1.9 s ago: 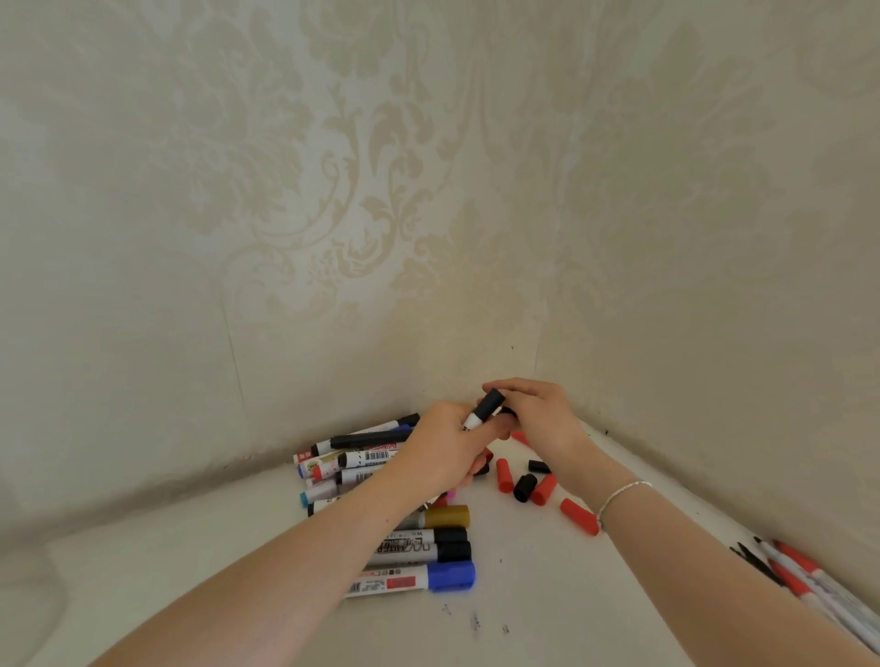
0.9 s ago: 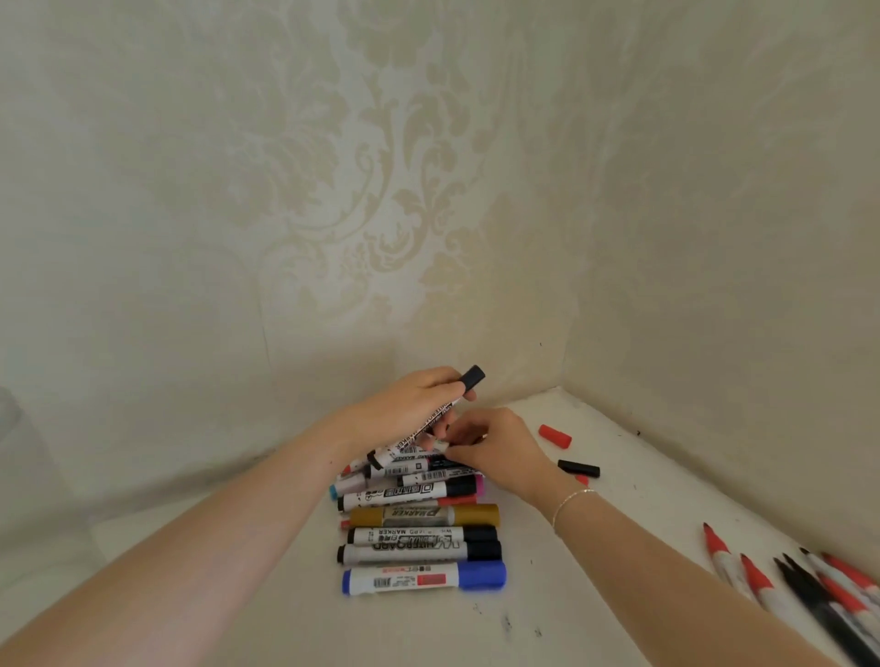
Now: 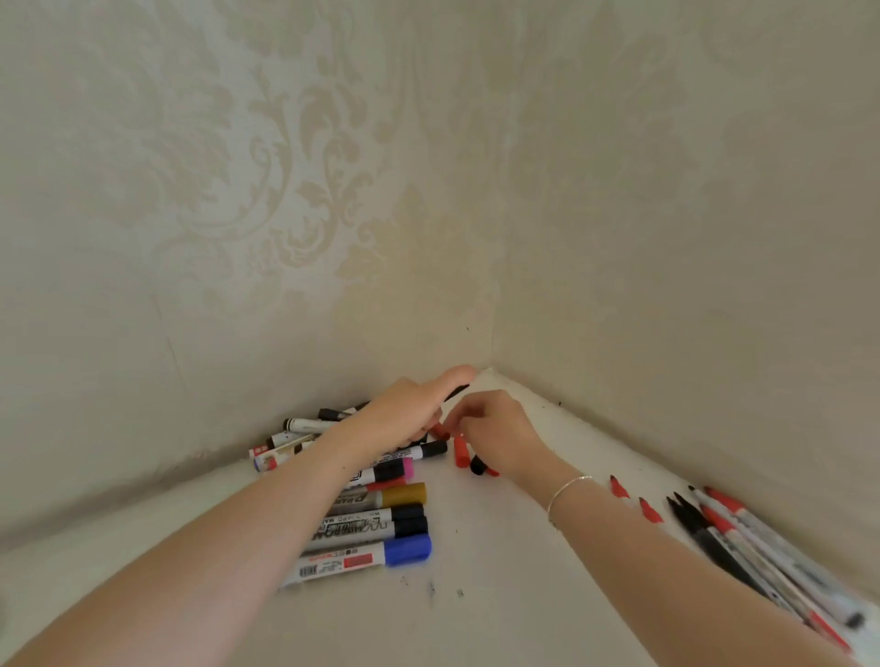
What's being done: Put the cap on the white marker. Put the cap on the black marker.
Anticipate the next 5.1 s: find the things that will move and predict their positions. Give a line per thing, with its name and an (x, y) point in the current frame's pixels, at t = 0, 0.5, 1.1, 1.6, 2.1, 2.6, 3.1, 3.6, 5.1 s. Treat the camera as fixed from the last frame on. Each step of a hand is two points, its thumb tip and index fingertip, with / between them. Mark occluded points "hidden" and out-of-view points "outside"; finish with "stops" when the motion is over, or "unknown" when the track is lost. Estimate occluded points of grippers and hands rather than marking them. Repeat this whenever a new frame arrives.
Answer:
white marker with slim black cap: (433, 408) (484, 422) (423, 464) (424, 468) hidden hidden hidden hidden hidden
black marker with red end: (715, 545) (715, 545) (715, 545) (698, 545) (637, 450) (573, 431) (578, 435) (585, 436) (555, 410)
wide red cap: (499, 461) (499, 461) (499, 461) (499, 461) (499, 461) (499, 461) (513, 462) (521, 400) (507, 469)
left hand: (476, 367)/(427, 412) (511, 403)/(481, 445) (423, 467)/(435, 449) (441, 456)/(446, 439) (468, 454)/(478, 435) (517, 451)/(505, 443) (520, 462)/(515, 453) (521, 400)/(526, 385) (512, 466)/(508, 454)
right hand: (474, 426)/(444, 432) (626, 458)/(608, 450) (708, 551)/(729, 531) (687, 514)/(699, 515) (627, 439)/(632, 454) (567, 424)/(553, 435) (562, 418)/(562, 443) (571, 415)/(569, 447) (554, 414)/(540, 403)

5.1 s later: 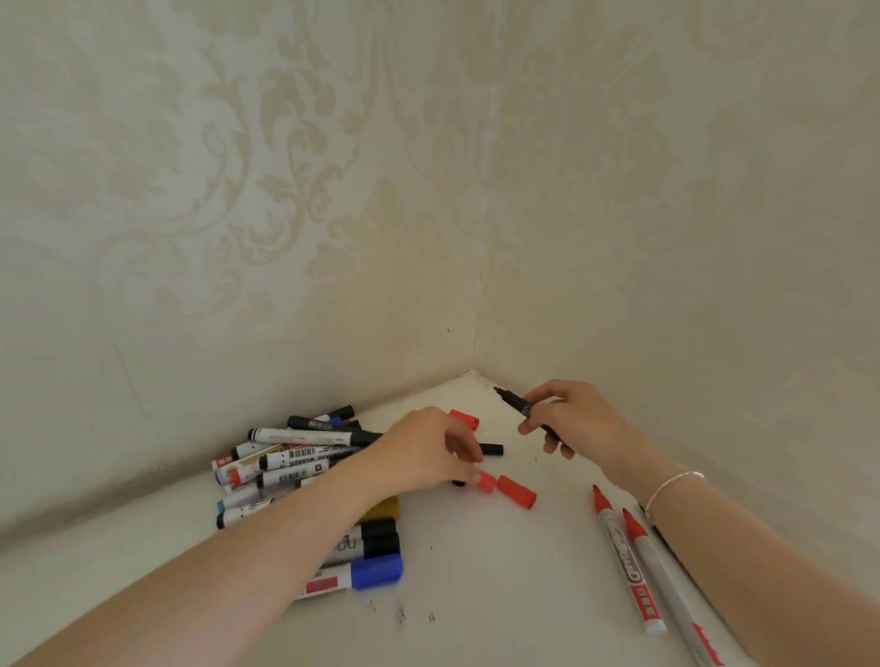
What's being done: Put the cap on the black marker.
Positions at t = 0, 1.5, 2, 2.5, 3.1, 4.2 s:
black marker with red end: (536, 415) (486, 422) (489, 417) (437, 371) hidden hidden
dark red cap: hidden (446, 405) (457, 412) (391, 337) (348, 417) hidden
wide red cap: (483, 481) (485, 561) (485, 561) (485, 561) (485, 561) (492, 491)
left hand: (490, 475)/(486, 462) (455, 418)/(462, 406) (483, 410)/(476, 419) (417, 321)/(393, 325) (337, 419)/(378, 395) (373, 431)/(395, 417)
right hand: (534, 420)/(520, 408) (504, 436)/(486, 423) (477, 430)/(472, 414) (445, 433)/(465, 393) (437, 552)/(460, 515) (476, 483)/(484, 464)

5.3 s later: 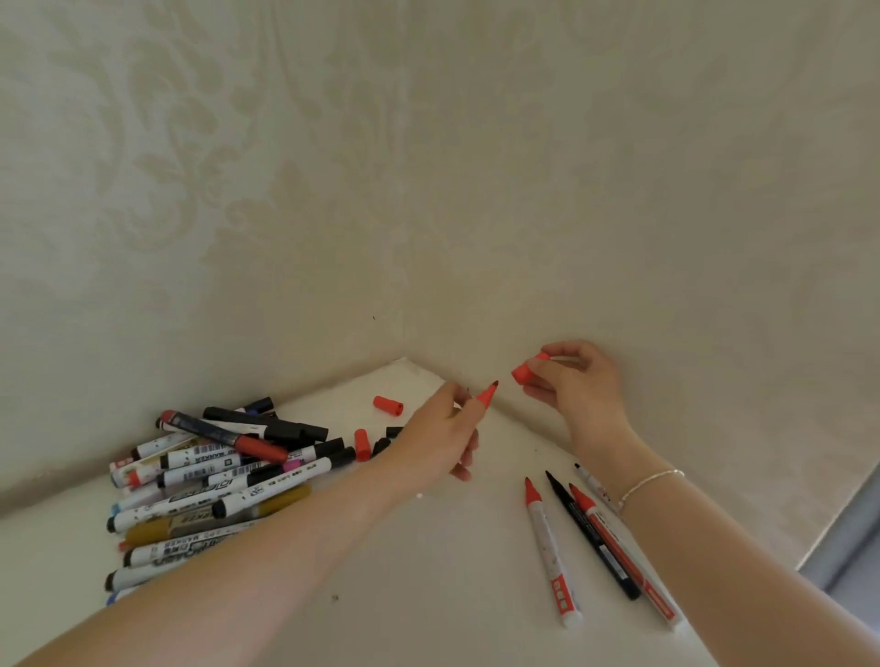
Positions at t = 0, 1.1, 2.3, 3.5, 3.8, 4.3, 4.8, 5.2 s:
wide red cap: (529, 367) (429, 378) (309, 438) hidden hidden hidden hidden hidden
red cap: (376, 481) (376, 481) (376, 481) (362, 467) (343, 385) (353, 394) (340, 383) (344, 385)
thick white marker with red tip: (454, 429) (376, 431) (230, 443) (152, 494) stops
white marker with red tip and label: (551, 550) (551, 550) (558, 553) (419, 430) (422, 426) (416, 436) (382, 408) (378, 408)
left hand: (491, 388)/(476, 413) (430, 384)/(433, 407) (306, 445)/(312, 434) (398, 439)/(384, 456) (345, 369)/(363, 375) (354, 373)/(355, 371) (365, 379)/(365, 363) (371, 385)/(370, 370)
right hand: (534, 365)/(541, 353) (436, 365)/(448, 359) (512, 490)/(527, 492) (404, 415)/(416, 397) (388, 417)/(391, 409) (373, 420)/(376, 416) (363, 392)/(368, 394) (365, 401)/(374, 405)

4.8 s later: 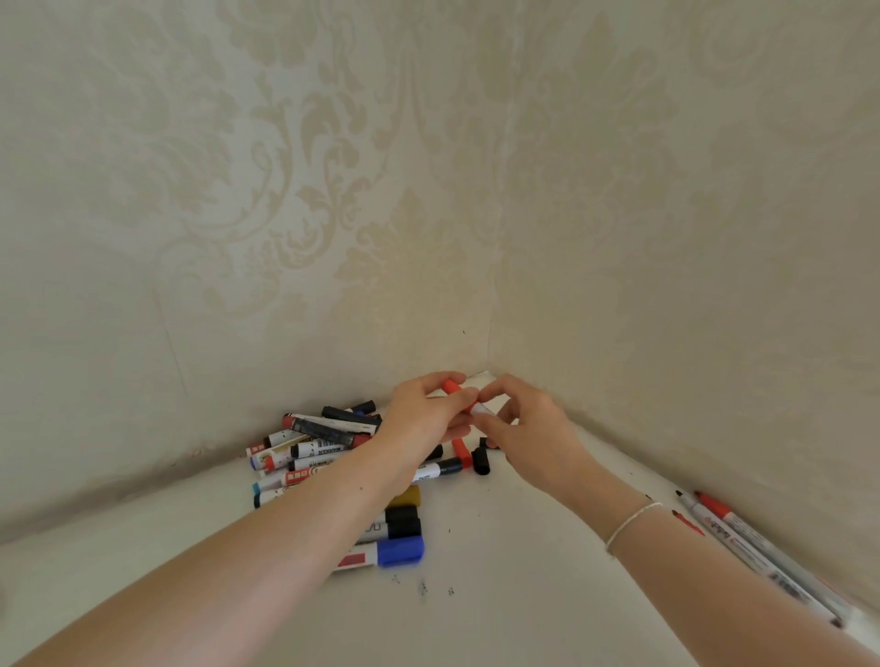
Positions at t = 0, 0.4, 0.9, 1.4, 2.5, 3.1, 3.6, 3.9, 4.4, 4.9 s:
red cap: (454, 391) (456, 393) (449, 362) (395, 452) hidden (394, 450) stops
white marker with red tip and label: (490, 417) (489, 416) (477, 400) (340, 464) hidden (335, 466) stops
thin black marker: (712, 571) (712, 571) (712, 571) (712, 571) (678, 534) (595, 452) (594, 436) (594, 438) (590, 438) (587, 434)
thin black cap: (496, 443) (496, 443) (496, 443) (496, 443) (496, 443) (506, 447) (529, 414) (523, 418) (514, 410) (511, 412)
left hand: (475, 388)/(471, 374) (480, 395)/(477, 381) (471, 372)/(445, 353) (385, 456)/(400, 442) (470, 427)/(470, 415) (501, 438)/(506, 434) (526, 417)/(530, 413) (521, 415)/(529, 413) (511, 412)/(521, 406) (510, 412)/(521, 408)
right hand: (473, 401)/(476, 403) (473, 409)/(482, 414) (460, 407)/(473, 387) (464, 454)/(468, 421) (649, 491)/(655, 486) (575, 449)/(573, 450) (575, 433)/(570, 432) stops

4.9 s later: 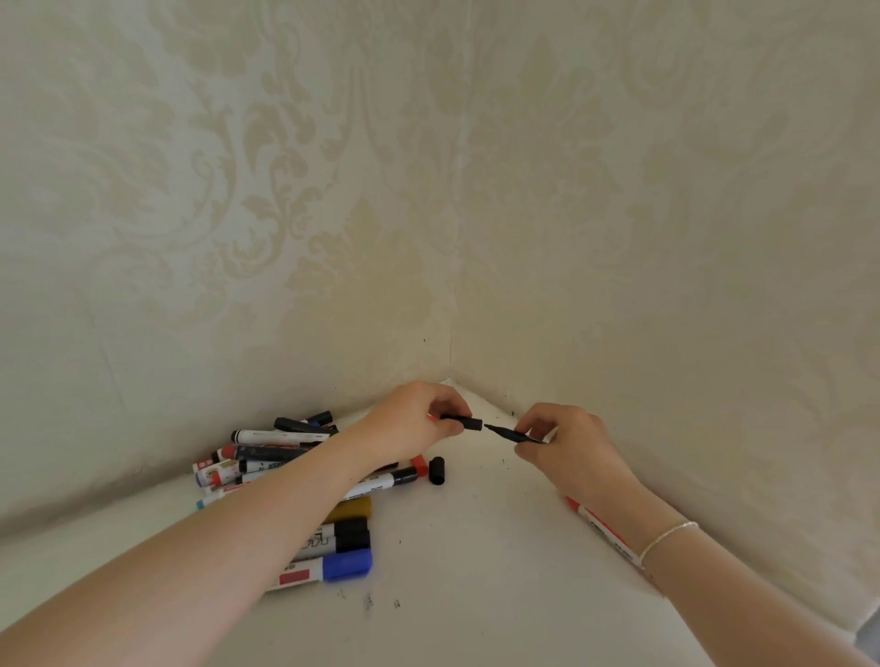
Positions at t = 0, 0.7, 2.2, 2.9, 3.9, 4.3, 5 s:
thin black marker: (529, 441) (517, 437) (472, 407) (312, 448) hidden hidden hidden
thin black cap: (462, 421) (452, 403) (446, 375) hidden hidden hidden hidden
red and white marker: (612, 539) (612, 539) (612, 539) (612, 539) (532, 461) (504, 445) (488, 431)
slim red cap: (419, 465) (419, 465) (419, 465) (419, 465) (415, 464) (435, 420) (450, 423)
left hand: (463, 421)/(474, 416) (452, 405)/(456, 388) (468, 383)/(440, 363) (355, 441)/(369, 421) (397, 446)/(422, 448) (444, 428)/(441, 414) (464, 419)/(470, 432)
right hand: (521, 443)/(515, 440) (503, 436)/(490, 426) (458, 411)/(461, 402) (467, 491)/(458, 459) (507, 436)/(498, 442) (489, 438)/(477, 433) (472, 437)/(473, 430)

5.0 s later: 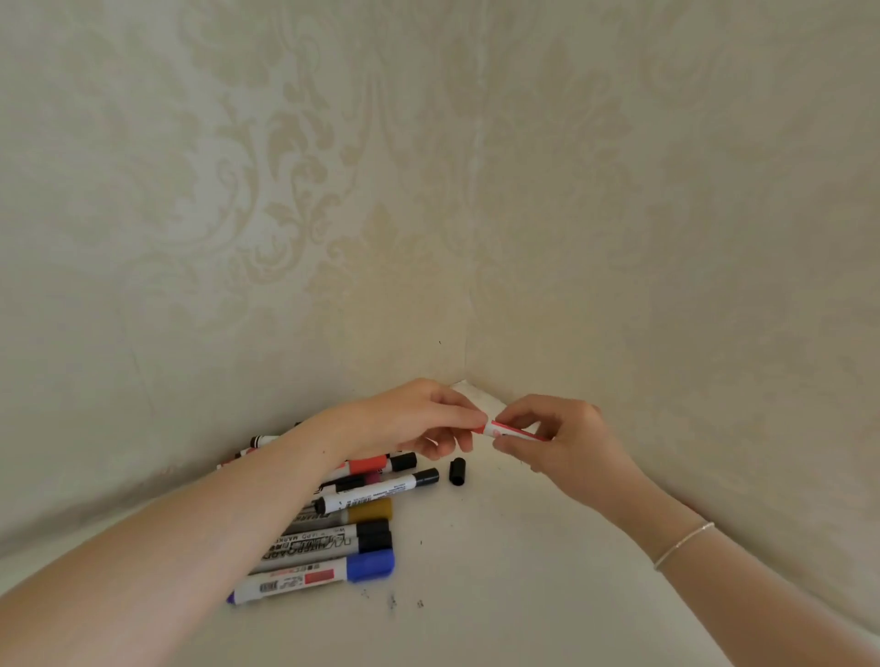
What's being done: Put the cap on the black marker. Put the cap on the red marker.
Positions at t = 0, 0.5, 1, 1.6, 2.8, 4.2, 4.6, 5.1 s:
red and white marker: (516, 433) (512, 429) (498, 418) (318, 446) (311, 464) stops
slim red cap: (472, 425) (455, 414) (454, 392) (380, 436) (372, 444) stops
white marker with black tip: (720, 559) (720, 559) (720, 559) (720, 559) hidden (555, 485) (501, 431) (478, 425)
wide black cap: (457, 472) (457, 472) (457, 472) (457, 472) (593, 432) (651, 436) (584, 389) (536, 388)
left hand: (485, 421)/(491, 434) (492, 426)/(480, 432) (492, 407)/(476, 404) (375, 441)/(377, 430) (559, 473)/(562, 459) (575, 450)/(564, 443) (535, 410)/(528, 431) (509, 406)/(508, 422)
right hand: (494, 439)/(495, 432) (483, 429)/(487, 432) (476, 419)/(483, 417) (457, 465)/(456, 431) (590, 444)/(576, 424) (635, 441)/(640, 418) (582, 394)/(585, 374) (531, 396)/(533, 375)

